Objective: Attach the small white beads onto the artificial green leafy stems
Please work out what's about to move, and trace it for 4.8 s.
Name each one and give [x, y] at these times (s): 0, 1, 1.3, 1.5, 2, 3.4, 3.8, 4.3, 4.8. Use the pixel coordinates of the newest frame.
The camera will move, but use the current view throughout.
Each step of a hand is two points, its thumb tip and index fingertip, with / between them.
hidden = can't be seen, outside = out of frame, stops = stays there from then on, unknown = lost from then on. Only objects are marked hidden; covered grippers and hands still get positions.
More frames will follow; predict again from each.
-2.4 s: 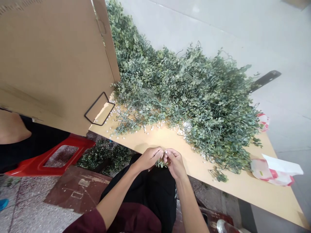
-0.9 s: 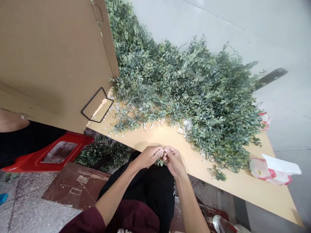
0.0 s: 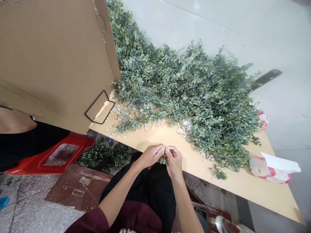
green leafy sprig: [162, 160] [162, 146] [162, 146] [161, 149] [160, 149] [160, 148] [160, 149] [161, 149] [159, 145]
left hand: [165, 149]/[163, 156] [166, 149]/[161, 145] [164, 147]/[163, 144] [163, 146]/[164, 145] [162, 147]/[164, 142] [161, 148]/[167, 140] [161, 147]/[168, 141] [162, 147]/[165, 143] [162, 144]/[163, 139]
right hand: [167, 149]/[166, 150] [180, 133]/[178, 133] [171, 143]/[172, 145] [167, 147]/[167, 150] [167, 148]/[166, 150] [166, 149]/[163, 151] [165, 149]/[163, 151] [166, 148]/[164, 149] [162, 129]/[159, 126]

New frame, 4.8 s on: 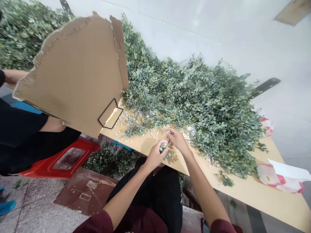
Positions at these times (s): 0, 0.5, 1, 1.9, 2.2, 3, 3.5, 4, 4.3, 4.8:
green leafy sprig: [164, 149] [167, 146] [164, 144] [170, 154] [170, 155] [169, 156] stops
left hand: [167, 149]/[168, 143] [169, 148]/[169, 139] [165, 144]/[166, 139] [173, 153]/[172, 156] [173, 153]/[169, 158] [172, 153]/[169, 159] [172, 154]/[168, 158] [170, 154]/[167, 159] stops
right hand: [167, 134]/[164, 131] [170, 136]/[169, 139] [180, 145]/[178, 146] [178, 153]/[176, 154] [177, 152]/[176, 154] [175, 152]/[175, 155] [174, 152]/[173, 156] [173, 152]/[172, 156] stops

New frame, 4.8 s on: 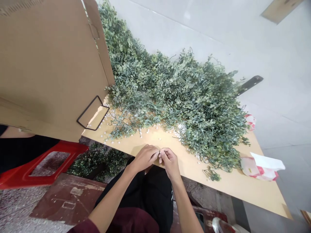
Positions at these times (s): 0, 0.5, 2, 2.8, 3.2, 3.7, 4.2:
green leafy sprig: [157, 156] [157, 156] [115, 176] hidden hidden hidden hidden
left hand: [158, 153]/[157, 158] [159, 152]/[158, 158] [118, 172]/[123, 166] [154, 117]/[151, 119] [154, 119]/[150, 120] [150, 119]/[146, 122] [131, 149]/[134, 145]
right hand: [161, 151]/[160, 154] [162, 152]/[160, 154] [161, 141]/[161, 135] [163, 129]/[160, 131] [156, 112]/[160, 121] [151, 110]/[154, 117] [165, 115]/[163, 125]

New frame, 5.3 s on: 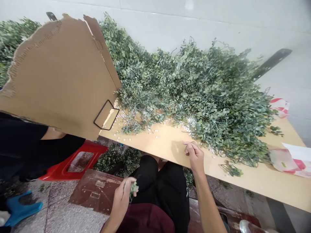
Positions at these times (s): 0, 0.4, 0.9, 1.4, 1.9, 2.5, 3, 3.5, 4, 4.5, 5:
green leafy sprig: [133, 189] [166, 163] [175, 161] [168, 155] [170, 150] [171, 143] stops
left hand: [131, 180]/[136, 181] [159, 154]/[167, 151] [173, 165]/[172, 158] [168, 154]/[168, 152] [161, 139]/[164, 143] [174, 145]/[175, 144] [175, 148]/[173, 154] [173, 146]/[174, 152] [174, 147]/[173, 152] [174, 146]/[174, 153] [174, 144]/[173, 151]
right hand: [189, 145]/[184, 146] [168, 165]/[168, 164] [181, 157]/[179, 160] [171, 159]/[172, 161] [174, 155]/[172, 156] [183, 145]/[182, 143] [179, 145]/[179, 146] [178, 147]/[177, 148] [178, 148]/[177, 150] [177, 147]/[176, 149] [176, 145]/[176, 145]

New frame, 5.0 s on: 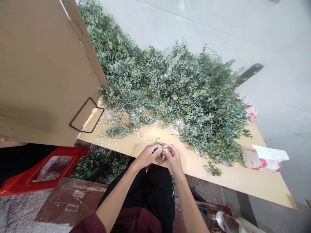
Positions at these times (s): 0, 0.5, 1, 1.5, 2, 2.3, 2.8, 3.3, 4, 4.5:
green leafy sprig: [159, 147] [158, 146] [135, 155] [136, 159] [149, 162] [151, 162] [151, 165] [150, 168] [150, 173] [150, 173]
small white bead: [163, 150] [149, 154] [133, 159] [129, 161] [141, 173] [142, 163] [149, 166] [150, 169] [150, 173] [150, 173]
left hand: [163, 149]/[162, 156] [161, 149]/[160, 155] [132, 157]/[130, 167] [128, 161]/[125, 169] [141, 170]/[136, 177] [144, 167]/[143, 169] [156, 166]/[157, 162] [155, 166]/[155, 166] [156, 171]/[153, 179] [155, 172]/[153, 179]
right hand: [165, 150]/[164, 149] [163, 152]/[161, 152] [146, 144]/[144, 138] [149, 152]/[148, 150] [156, 164]/[152, 158] [159, 162]/[156, 163] [161, 165]/[156, 164] [162, 167]/[157, 163] [162, 171]/[159, 172] [161, 170]/[158, 172]

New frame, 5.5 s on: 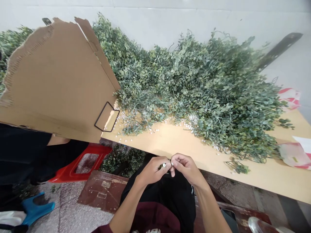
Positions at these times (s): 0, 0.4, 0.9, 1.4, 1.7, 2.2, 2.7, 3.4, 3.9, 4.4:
green leafy sprig: [165, 165] [165, 166] [163, 163] [153, 162] [149, 160] [148, 159] [155, 157] [159, 151] [167, 150] [166, 150]
small white bead: [164, 165] [164, 165] [162, 162] [149, 158] [141, 153] [139, 152] hidden hidden hidden hidden
left hand: [171, 164]/[171, 173] [171, 164]/[171, 173] [167, 161]/[166, 169] [155, 156]/[155, 163] [147, 151]/[148, 159] [144, 149]/[147, 156] [156, 152]/[155, 155] [166, 150]/[164, 150] [169, 150]/[173, 149] [173, 149]/[173, 155]
right hand: [172, 161]/[171, 166] [172, 162]/[172, 166] [170, 161]/[169, 161] [161, 158]/[154, 152] [159, 131]/[157, 128] [160, 146]/[161, 150] [163, 154]/[163, 156] [175, 147]/[175, 151] stops

